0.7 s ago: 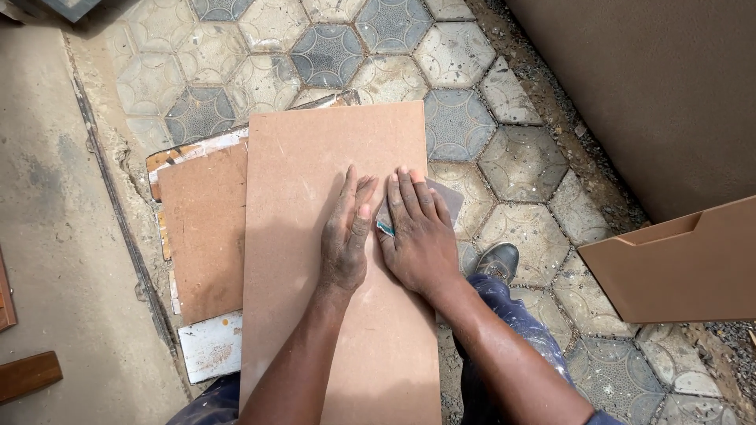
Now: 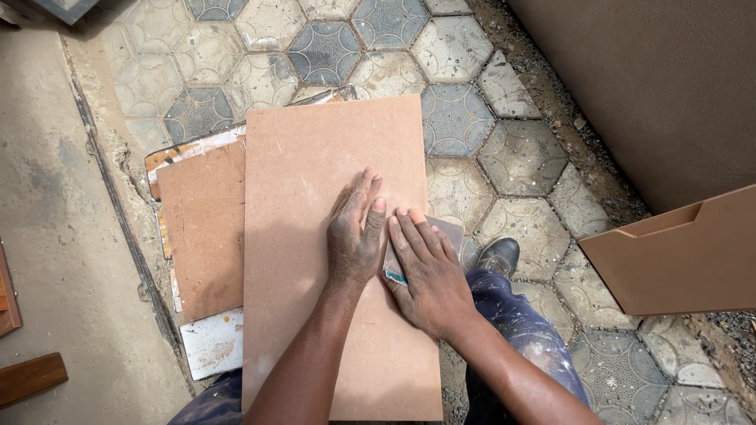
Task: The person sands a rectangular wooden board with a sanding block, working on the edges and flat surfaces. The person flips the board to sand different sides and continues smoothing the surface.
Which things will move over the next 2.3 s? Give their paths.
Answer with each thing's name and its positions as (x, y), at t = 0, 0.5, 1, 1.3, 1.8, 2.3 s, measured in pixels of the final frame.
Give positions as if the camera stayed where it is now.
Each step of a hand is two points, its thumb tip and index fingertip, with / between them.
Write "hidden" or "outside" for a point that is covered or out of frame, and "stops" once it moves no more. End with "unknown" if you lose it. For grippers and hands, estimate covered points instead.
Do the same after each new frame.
rectangular tan wooden board: (339, 257) (344, 254) (341, 261) (347, 255) (349, 291) (342, 269)
grey sandpaper piece: (425, 249) (421, 175) (426, 201) (418, 154) (441, 215) (449, 221)
left hand: (380, 200)/(374, 171) (380, 196)/(385, 179) (382, 205)/(384, 184) (388, 210)/(388, 182) (411, 254)/(408, 223) (417, 132)/(411, 116)
right hand: (383, 274)/(391, 221) (384, 187)/(399, 145) (391, 214)/(408, 172) (403, 171)/(423, 117) (433, 240)/(440, 184) (437, 221)/(441, 184)

